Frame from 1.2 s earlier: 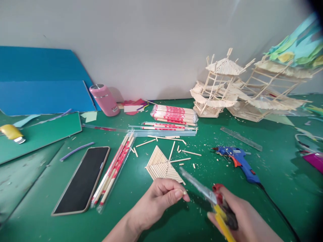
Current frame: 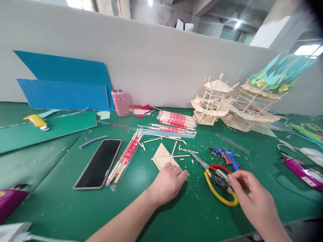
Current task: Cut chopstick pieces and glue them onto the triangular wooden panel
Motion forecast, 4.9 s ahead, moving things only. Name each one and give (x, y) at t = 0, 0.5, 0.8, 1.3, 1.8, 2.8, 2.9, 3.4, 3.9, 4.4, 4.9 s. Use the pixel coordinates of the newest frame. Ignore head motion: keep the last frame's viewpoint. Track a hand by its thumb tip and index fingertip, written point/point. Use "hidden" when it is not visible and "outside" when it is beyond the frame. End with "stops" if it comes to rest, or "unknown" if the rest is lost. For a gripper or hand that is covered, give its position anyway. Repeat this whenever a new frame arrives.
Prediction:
cut chopstick piece: hidden (189, 176) (186, 173) (182, 168) (175, 174) (174, 175) (175, 175) (178, 173) stops
left hand: (184, 176)/(183, 180) (187, 179)/(187, 179) (187, 178)/(185, 184) (165, 164)/(167, 158) (170, 177)/(170, 171) (170, 175)/(171, 176) (170, 175)/(171, 178) (169, 174)/(171, 178) (169, 174)/(171, 178) (168, 176)/(168, 177) (169, 176)/(171, 178)
right hand: (231, 179)/(232, 180) (209, 179)/(205, 173) (193, 178)/(186, 174) (193, 169)/(187, 168) (184, 176)/(180, 176) (183, 175)/(179, 176) (183, 175)/(178, 175) (186, 174)/(183, 168) (188, 172)/(184, 174) stops

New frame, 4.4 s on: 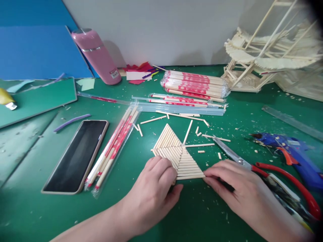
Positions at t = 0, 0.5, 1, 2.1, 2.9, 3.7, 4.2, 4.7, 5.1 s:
cut chopstick piece: (190, 177) (192, 177) (193, 176) (194, 173) (195, 172) (196, 172) (196, 173) (190, 176) (185, 176)
left hand: (176, 182)/(177, 185) (178, 182)/(181, 185) (177, 179)/(180, 187) (198, 172)/(200, 155) (194, 170)/(198, 154) (194, 170)/(197, 154) (198, 173)/(201, 153) (189, 178)/(196, 149) (169, 180)/(174, 177)
right hand: (210, 178)/(205, 178) (210, 177)/(204, 177) (210, 176)/(204, 178) (207, 173)/(203, 178) (206, 171)/(202, 177) (207, 172)/(203, 179) (222, 175)/(213, 167) (206, 174)/(199, 174) (204, 175)/(198, 172)

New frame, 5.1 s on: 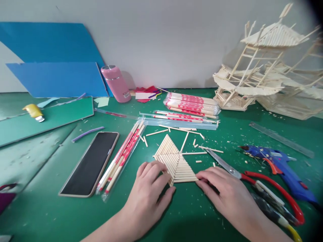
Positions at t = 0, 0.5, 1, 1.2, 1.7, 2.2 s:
cut chopstick piece: (185, 181) (185, 180) (186, 180) (185, 181) (190, 180) (192, 177)
left hand: (171, 184)/(175, 182) (174, 182)/(175, 185) (175, 185)/(175, 183) (176, 187)/(176, 181) (182, 184)/(186, 184) (188, 179)/(191, 182)
right hand: (201, 181)/(196, 179) (200, 182)/(197, 180) (201, 181)/(197, 177) (202, 182)/(198, 174) (250, 192)/(245, 180) (266, 217)/(261, 202)

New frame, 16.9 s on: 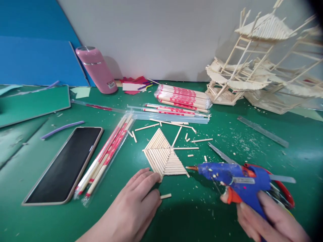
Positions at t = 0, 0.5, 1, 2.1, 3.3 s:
cut chopstick piece: (164, 197) (163, 195) (167, 206) (174, 189) (170, 185)
left hand: (156, 197)/(162, 203) (157, 197)/(163, 203) (174, 195)/(171, 214) (174, 187)/(176, 193) (164, 189)/(174, 186)

